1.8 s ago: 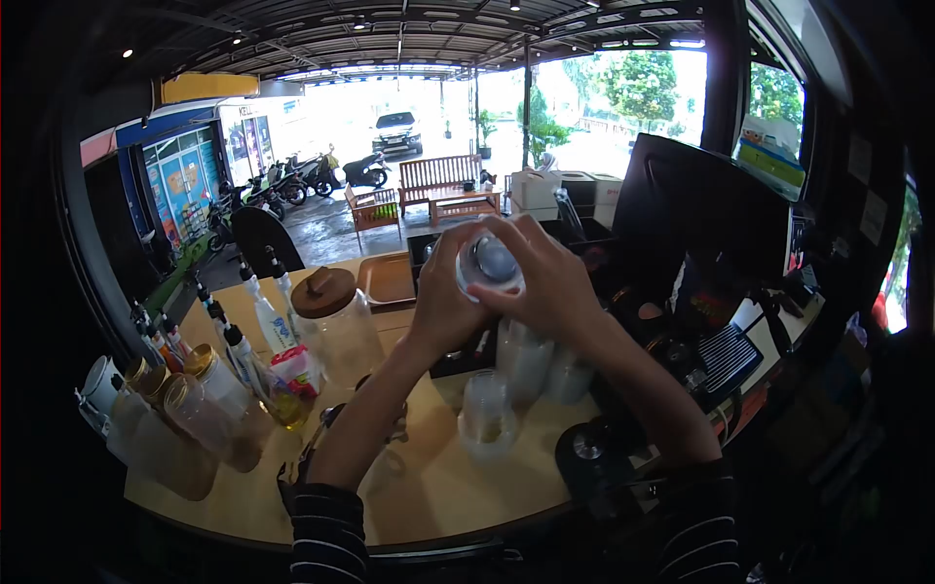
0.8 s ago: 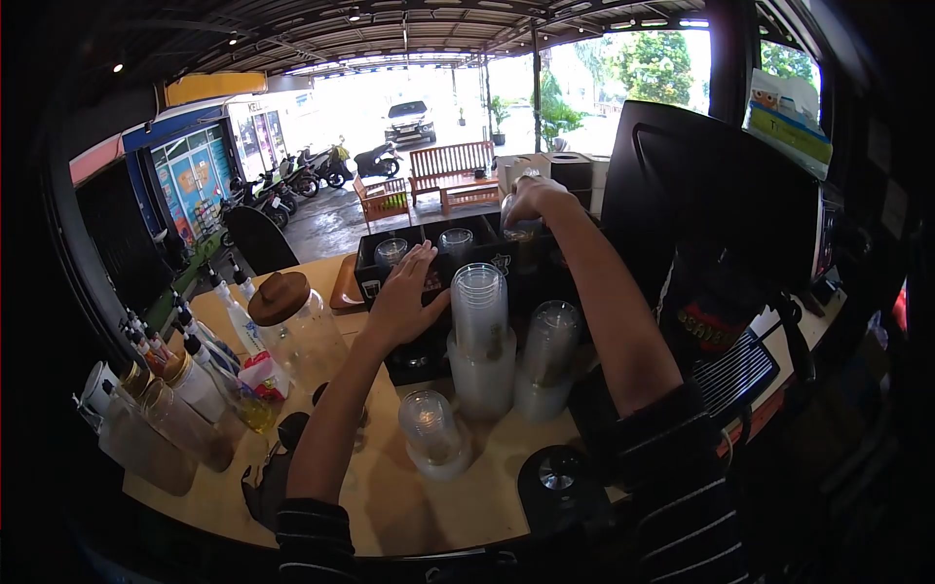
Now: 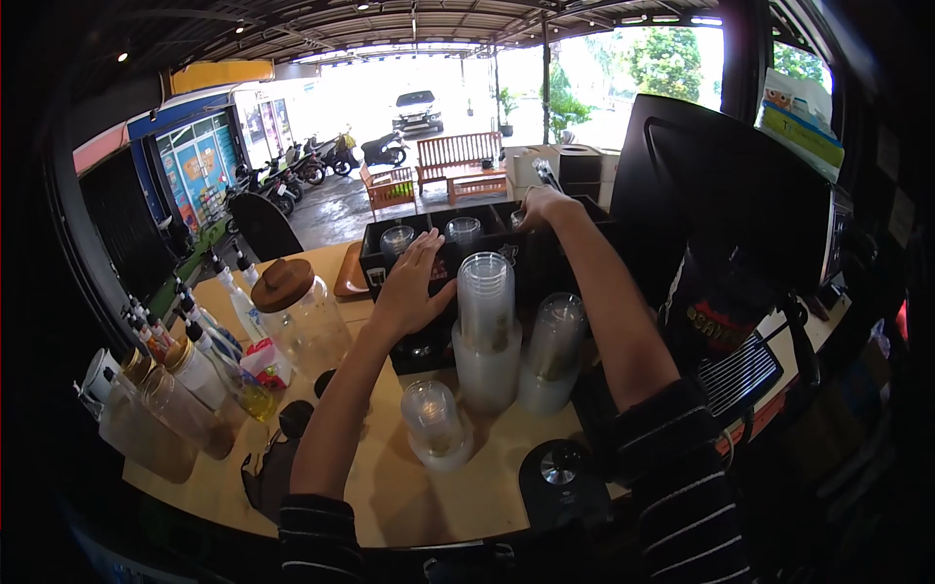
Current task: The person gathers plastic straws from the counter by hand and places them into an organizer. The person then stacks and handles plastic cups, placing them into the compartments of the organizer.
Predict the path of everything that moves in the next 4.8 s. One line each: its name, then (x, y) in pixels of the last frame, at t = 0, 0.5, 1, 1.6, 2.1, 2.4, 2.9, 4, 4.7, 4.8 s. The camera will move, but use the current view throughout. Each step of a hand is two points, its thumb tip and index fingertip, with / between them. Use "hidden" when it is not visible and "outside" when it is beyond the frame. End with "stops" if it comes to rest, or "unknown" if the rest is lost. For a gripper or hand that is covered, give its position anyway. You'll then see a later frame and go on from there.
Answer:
clear plastic cup stack: (434, 419) (434, 419) (436, 416) (430, 397) (271, 457) (276, 462) (287, 462) (305, 472) (310, 429) (307, 413)
left hand: (454, 283)/(438, 237) (408, 352)/(403, 311) (446, 480)/(421, 403) (436, 484)/(415, 409) (261, 474)/(225, 400) (273, 495)/(244, 438) (289, 492)/(257, 442) (295, 488)/(282, 439) (320, 450)/(305, 405) (317, 443)/(293, 392)
right hand: (517, 233)/(530, 211) (425, 275)/(446, 252) (425, 460)/(463, 396) (411, 452)/(445, 396) (311, 507)/(291, 437) (304, 482)/(297, 464) (319, 477)/(311, 446) (328, 480)/(325, 454) (338, 483)/(336, 461) (352, 476)/(360, 451)

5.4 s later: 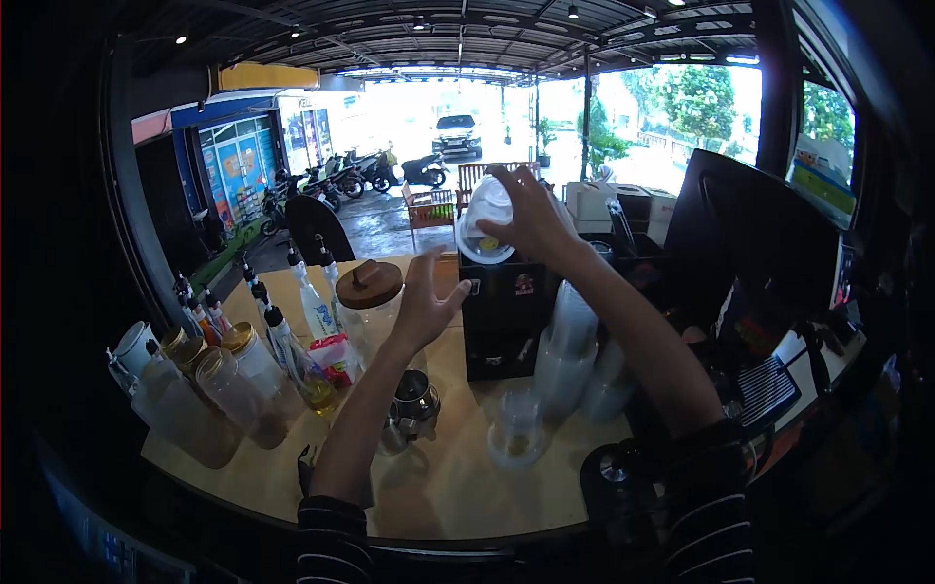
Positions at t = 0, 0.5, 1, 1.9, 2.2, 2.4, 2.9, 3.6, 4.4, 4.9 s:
clear plastic cup stack: (489, 222) (485, 229) (485, 245) (491, 254) stops
clear plastic cup stack: (517, 425) (517, 425) (517, 425) (517, 425) (517, 425) (516, 425) (517, 420) (491, 400) (384, 433) (408, 443)
left hand: (467, 287)/(442, 247) (473, 300)/(464, 263) (474, 302)/(466, 264) (486, 363)/(477, 328) (501, 466)/(488, 407) (511, 477)/(491, 413) (514, 474)/(492, 407) (470, 448)/(433, 379) (361, 433)/(368, 406) (392, 461)/(378, 412)
right hand: (481, 225)/(489, 171) (475, 227)/(475, 193) (484, 264)/(478, 229) (473, 273)/(482, 255) (506, 419)/(535, 383) (505, 458)/(548, 410) (493, 461)/(530, 415) (485, 451)/(529, 384) (428, 444)/(413, 439) (456, 438)/(441, 432)

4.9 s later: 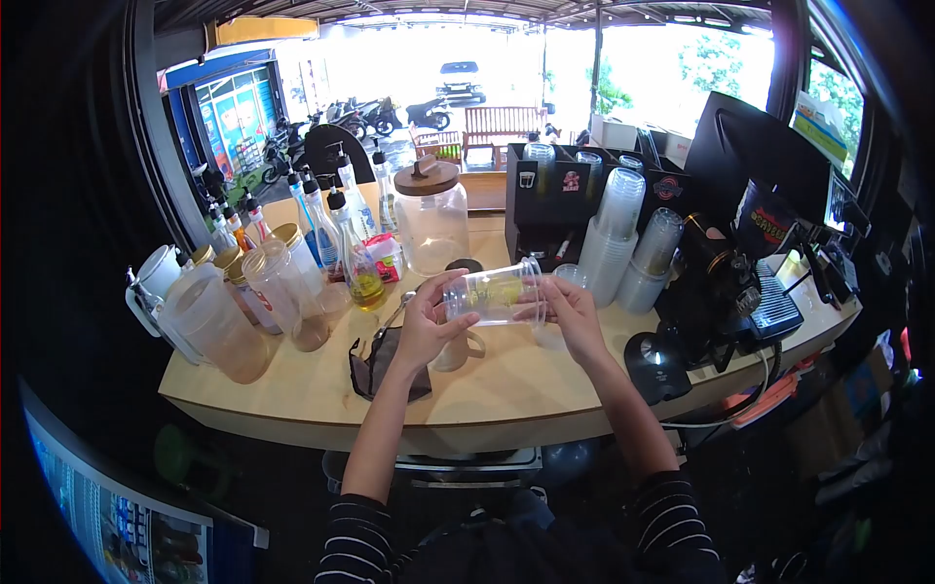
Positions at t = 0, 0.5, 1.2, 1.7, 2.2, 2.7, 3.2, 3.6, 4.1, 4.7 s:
clear plastic cup stack: (494, 295) (504, 290) (509, 281) (519, 236) (595, 120) (594, 141) (587, 153) (587, 156) stops
clear plastic cup stack: (567, 286) (567, 286) (567, 286) (567, 286) (567, 286) (567, 286) (567, 286) (567, 286) (567, 286) (561, 305)
left hand: (477, 315)/(461, 270) (486, 309)/(470, 265) (490, 282)/(471, 248) (535, 253)/(508, 219) (578, 172)/(542, 126) (559, 183)/(540, 152) (560, 186)/(547, 153) (559, 187)/(546, 152) (571, 227)/(565, 199) (543, 350)/(532, 296)
right hand: (543, 283)/(524, 283) (553, 292)/(534, 286) (551, 295)/(536, 286) (547, 299)/(552, 275) (592, 130)/(599, 85) (590, 137)/(588, 114) (593, 169)/(580, 147) (594, 175)/(580, 146) (585, 195)/(600, 188) (548, 342)/(581, 289)

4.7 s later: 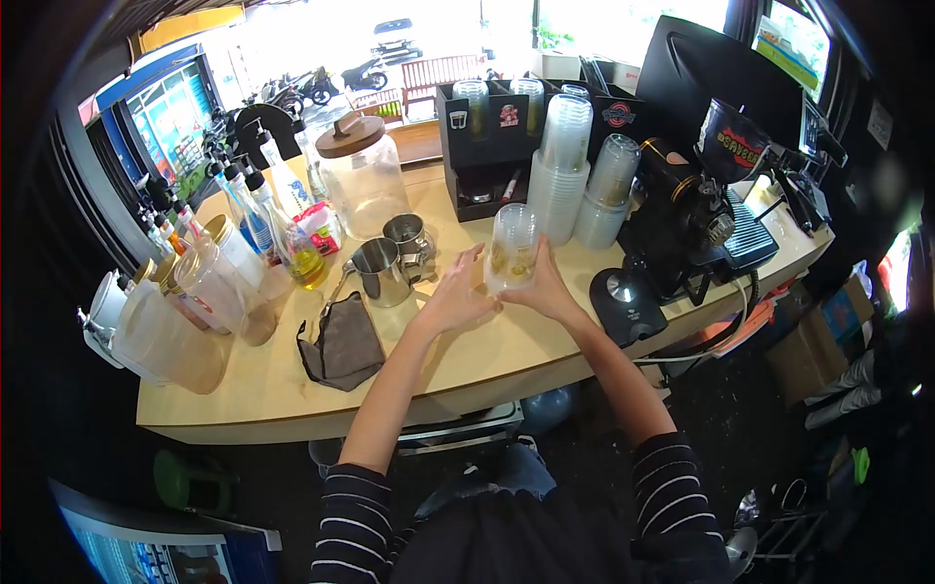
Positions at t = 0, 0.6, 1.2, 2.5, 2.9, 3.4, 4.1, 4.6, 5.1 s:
clear plastic cup stack: (511, 250) (516, 236) (526, 222) (402, 242) (404, 248) (426, 247) (432, 253) (436, 253) (445, 251)
left hand: (498, 302)/(478, 244) (517, 294)/(480, 227) (521, 284)/(484, 230) (369, 237)/(368, 220) (394, 268)/(381, 233) (423, 285)/(395, 233) (422, 293)/(393, 240) (429, 298)/(400, 231) (438, 296)/(408, 227)
right hand: (503, 293)/(532, 229) (500, 282)/(520, 233) (506, 262)/(531, 220) (452, 263)/(438, 259) (460, 257)/(447, 252) (486, 247)/(478, 248) (503, 241)/(498, 228) (496, 234)/(488, 203) (499, 244)/(493, 208)

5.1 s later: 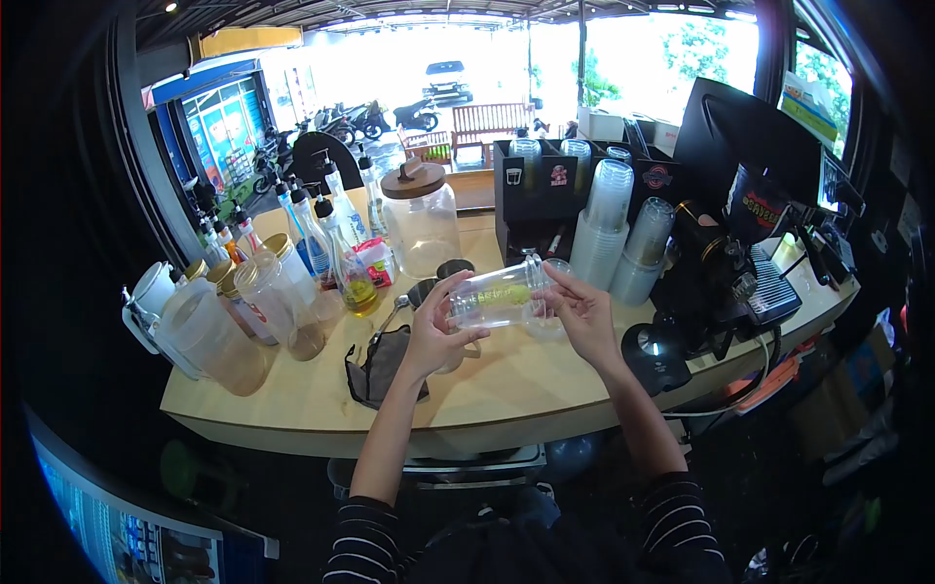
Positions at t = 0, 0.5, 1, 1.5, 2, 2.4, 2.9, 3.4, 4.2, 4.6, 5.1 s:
clear plastic cup stack: (500, 296) (504, 289) (503, 259) (599, 145) (629, 127) (624, 137) (616, 153) stops
clear plastic cup stack: (552, 291) (552, 291) (552, 291) (552, 291) (552, 291) (552, 291) (552, 291) (552, 291) (548, 296) (556, 282) (590, 274)
left hand: (489, 336)/(468, 272) (495, 320)/(468, 259) (512, 266)/(490, 247) (605, 177)/(577, 126) (582, 163)/(570, 149) (583, 168)/(575, 151) (582, 170)/(577, 152) (586, 157)/(575, 138) (520, 304)/(515, 279) (521, 312)/(508, 288) (546, 329)/(531, 292)
right hand: (547, 294)/(544, 262) (545, 293)/(544, 262) (534, 303)/(539, 271) (592, 156)/(603, 107) (617, 116)/(622, 92) (615, 145)/(613, 124) (614, 163)/(611, 143) (611, 138)/(612, 132) (536, 331)/(582, 271) (535, 322)/(556, 287) (560, 310)/(572, 280)

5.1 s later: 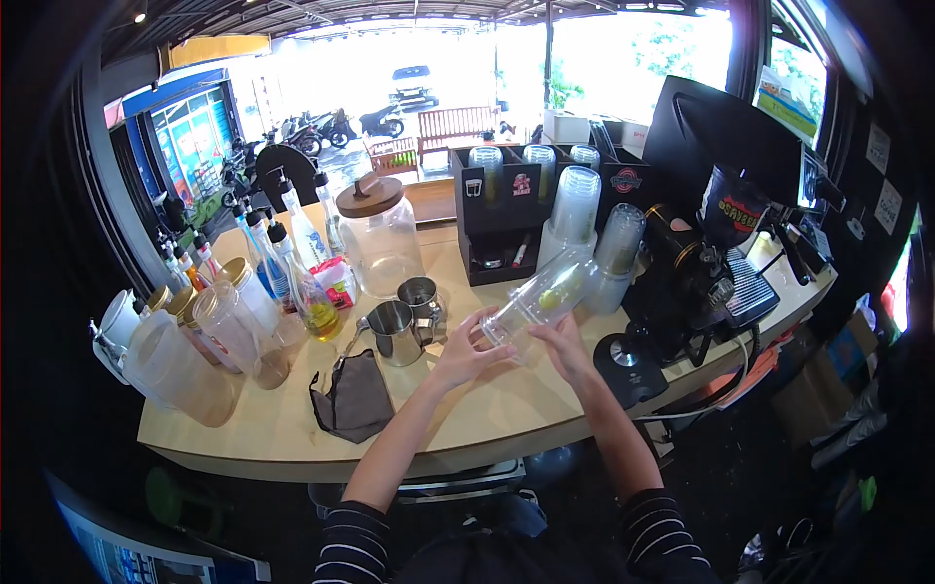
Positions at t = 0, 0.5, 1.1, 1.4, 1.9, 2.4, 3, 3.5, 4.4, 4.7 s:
clear plastic cup stack: (557, 289) (564, 254) (466, 314) (418, 307) (427, 312) (443, 302) (491, 191) (489, 124) (480, 152) (481, 155)
left hand: (512, 351)/(495, 311) (520, 351)/(488, 303) (444, 300)/(432, 259) (404, 321)/(386, 289) (418, 332)/(398, 295) (433, 310)/(415, 281) (508, 220)/(469, 170) (482, 187)/(464, 160) (480, 197)/(470, 163) (480, 199)/(467, 164)
right hand: (526, 330)/(538, 296) (544, 304)/(569, 261) (507, 329)/(498, 291) (473, 317)/(462, 305) (480, 315)/(469, 315) (496, 318)/(484, 312) (508, 203)/(516, 145) (482, 122)/(478, 89) (482, 163)/(472, 141) (481, 169)/(475, 144)

